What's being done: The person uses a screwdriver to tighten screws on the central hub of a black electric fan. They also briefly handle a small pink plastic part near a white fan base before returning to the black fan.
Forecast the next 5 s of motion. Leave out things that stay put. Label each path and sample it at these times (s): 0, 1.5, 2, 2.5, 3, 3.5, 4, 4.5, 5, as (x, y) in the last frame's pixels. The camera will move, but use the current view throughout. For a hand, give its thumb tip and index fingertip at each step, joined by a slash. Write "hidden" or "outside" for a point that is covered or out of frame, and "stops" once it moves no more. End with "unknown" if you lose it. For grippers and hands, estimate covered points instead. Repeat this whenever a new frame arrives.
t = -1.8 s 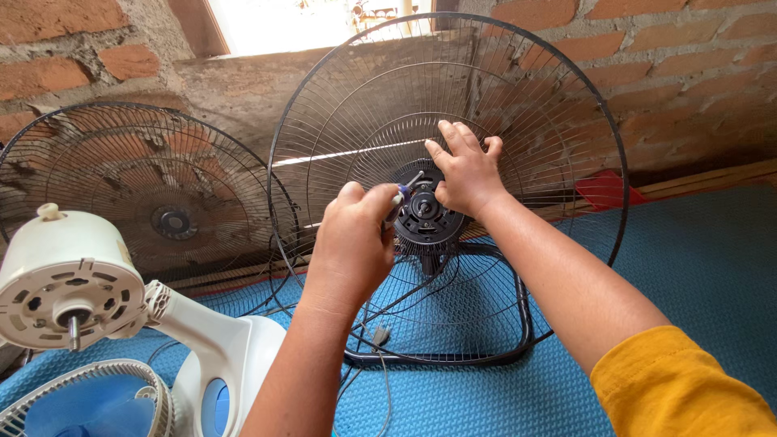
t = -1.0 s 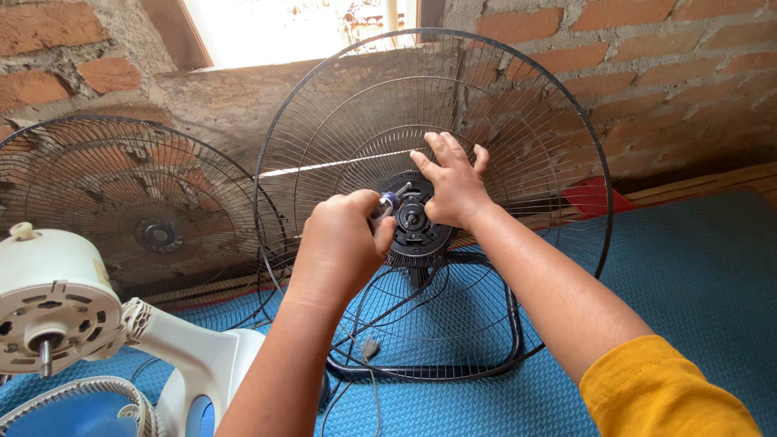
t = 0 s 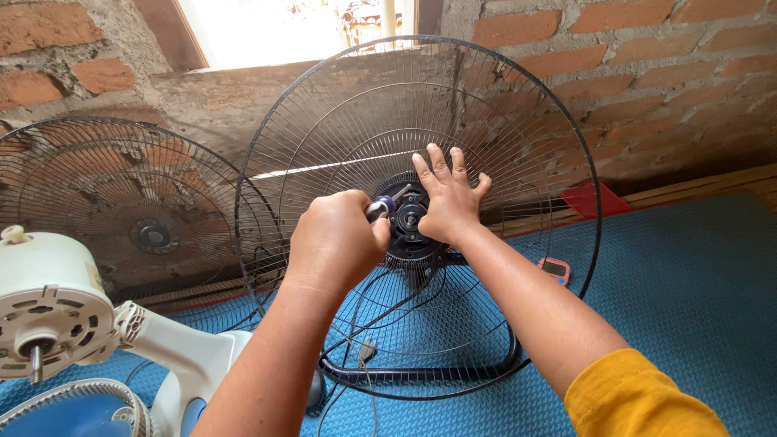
left hand: (384, 222)/(368, 218) (384, 219)/(369, 210) (379, 227)/(369, 213) (374, 200)/(347, 195) (383, 221)/(365, 190) (389, 216)/(369, 210) (385, 219)/(355, 225) (390, 221)/(389, 191) (400, 210)/(373, 190)
right hand: (432, 221)/(415, 158) (484, 109)/(519, 74) (481, 102)/(511, 72) (477, 104)/(507, 76) (480, 106)/(509, 74) (484, 107)/(514, 74) (488, 107)/(517, 74) (489, 104)/(517, 72) (486, 101)/(514, 70)

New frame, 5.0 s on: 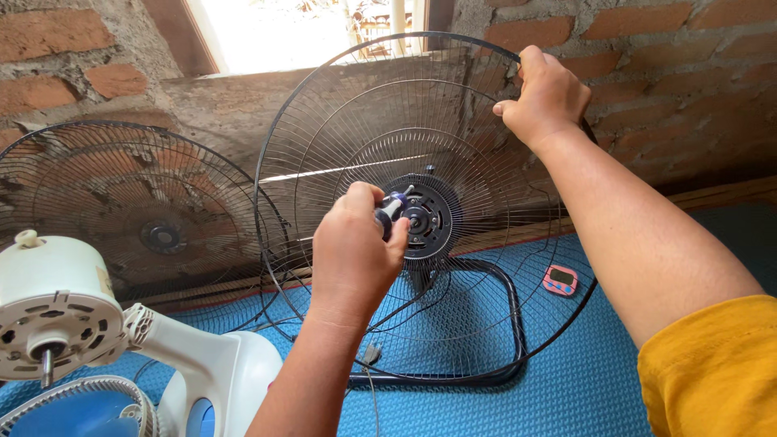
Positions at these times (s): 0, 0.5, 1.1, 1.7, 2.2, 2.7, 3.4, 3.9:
left hand: (404, 220)/(378, 200) (390, 203)/(358, 171) (391, 207)/(371, 183) (385, 199)/(370, 178) (379, 216)/(369, 167) (378, 212)/(346, 183) (390, 228)/(373, 206) (391, 208)/(358, 197)

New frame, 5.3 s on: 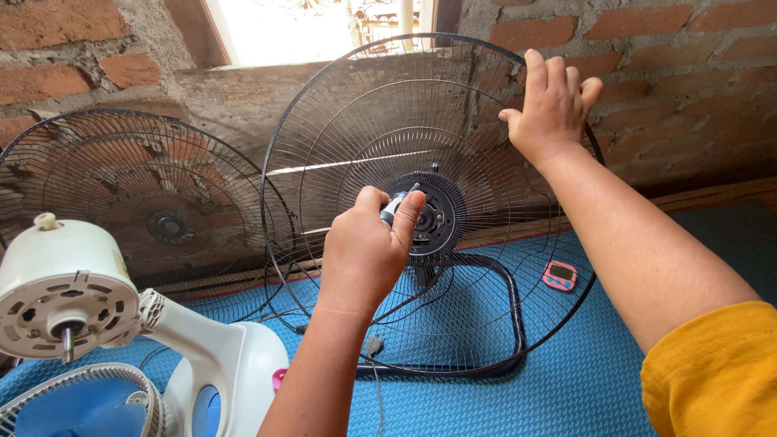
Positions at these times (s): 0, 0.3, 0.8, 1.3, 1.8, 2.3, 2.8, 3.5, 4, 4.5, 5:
left hand: (414, 203)/(386, 211) (396, 201)/(381, 205) (402, 220)/(373, 207) (419, 226)/(386, 189) (393, 226)/(398, 201) (404, 219)/(372, 189) (398, 203)/(365, 205) (400, 225)/(376, 202) (400, 217)/(371, 194) (400, 225)/(386, 197) (403, 218)/(369, 187)
right hand: (501, 113)/(534, 54) (480, 127)/(514, 64) (435, 208)/(456, 137) (438, 207)/(453, 140) (440, 208)/(458, 142) (437, 203)/(449, 142) (439, 204)/(442, 151) (444, 198)/(426, 172) (456, 204)/(425, 174) (456, 202)/(422, 173) (458, 212)/(425, 174)

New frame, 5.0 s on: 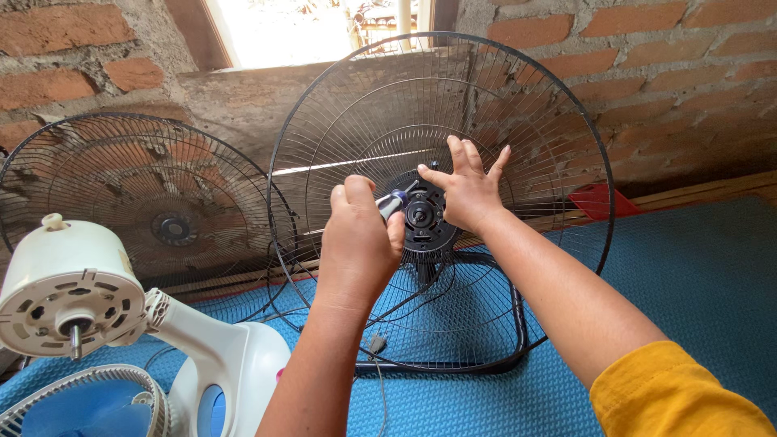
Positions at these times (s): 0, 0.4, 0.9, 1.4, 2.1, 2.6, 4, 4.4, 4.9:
blue and white screwdriver: (391, 203) (399, 198) (397, 203) (392, 199) (395, 195) (403, 194) stops
left hand: (401, 216)/(367, 185) (405, 217)/(394, 190) (399, 225)/(385, 207) (397, 214)/(367, 186) (401, 203)/(376, 204) (395, 215)/(399, 194) (408, 198)/(383, 185) (425, 213)/(399, 193) (411, 215)/(393, 209)

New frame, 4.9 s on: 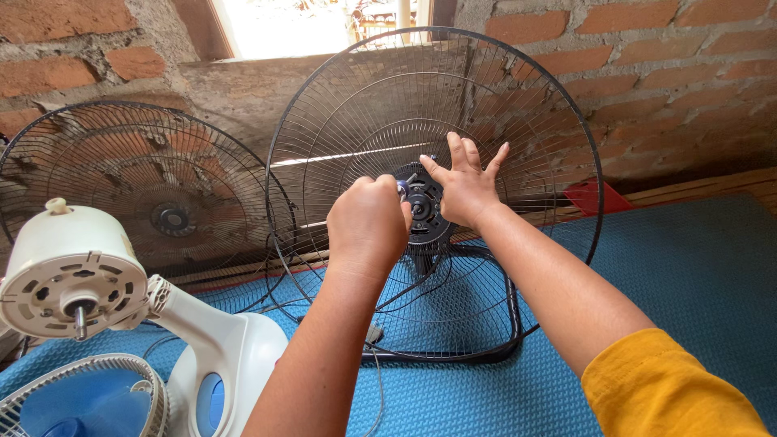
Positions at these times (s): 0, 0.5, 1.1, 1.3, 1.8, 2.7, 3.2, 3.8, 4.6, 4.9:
blue and white screwdriver: (402, 188) (402, 191) (403, 191) (403, 193) (400, 198) (285, 307) (232, 392) (248, 386) (231, 393) (230, 394)
left hand: (407, 208)/(390, 201) (417, 203)/(385, 201) (422, 216)/(391, 201) (411, 201)/(391, 209) (393, 220)/(389, 216) (279, 323)/(270, 305) (225, 402)/(220, 388) (240, 397)/(240, 384) (222, 407)/(220, 392) (221, 409)/(218, 392)
right hand: (452, 201)/(423, 161) (451, 201)/(421, 161) (457, 202)/(421, 162) (454, 200)/(419, 164) (444, 212)/(417, 181) (348, 262)/(333, 249) (301, 337)/(307, 335) (306, 353)/(307, 354) (306, 359)/(305, 356) (298, 366)/(298, 359)

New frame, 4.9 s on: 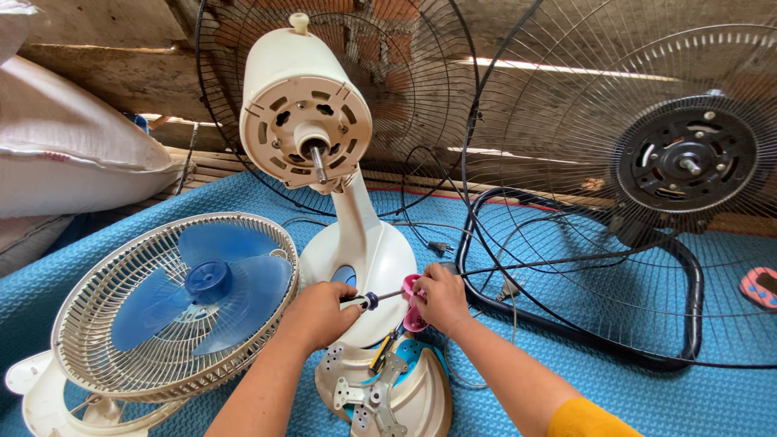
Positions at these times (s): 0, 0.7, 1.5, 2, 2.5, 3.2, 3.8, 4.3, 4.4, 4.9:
blue and white screwdriver: (364, 301) (366, 303) (360, 302) (364, 288) (386, 276) (401, 269) (414, 263) hidden hidden hidden
small pink plastic container: (413, 303) (416, 305) (417, 303) (415, 295) (424, 279) (438, 266) (435, 280) (420, 276) (420, 277) (434, 280)
left hand: (358, 312)/(351, 295) (358, 315)/(351, 297) (354, 313)/(348, 296) (359, 305)/(364, 301) (391, 294)/(385, 291) (403, 267)/(397, 290) (407, 282)/(396, 293) (391, 274)/(380, 278) (393, 274)/(378, 276) (401, 283)/(388, 290)
right hand: (414, 301)/(417, 294) (442, 306)/(450, 300) (426, 279)/(432, 278) (429, 271)/(435, 274) (452, 263)/(460, 273) (472, 273)/(478, 284) (470, 286)/(479, 297) (464, 309)/(467, 308) (477, 301)/(468, 290) (477, 282)/(472, 282)

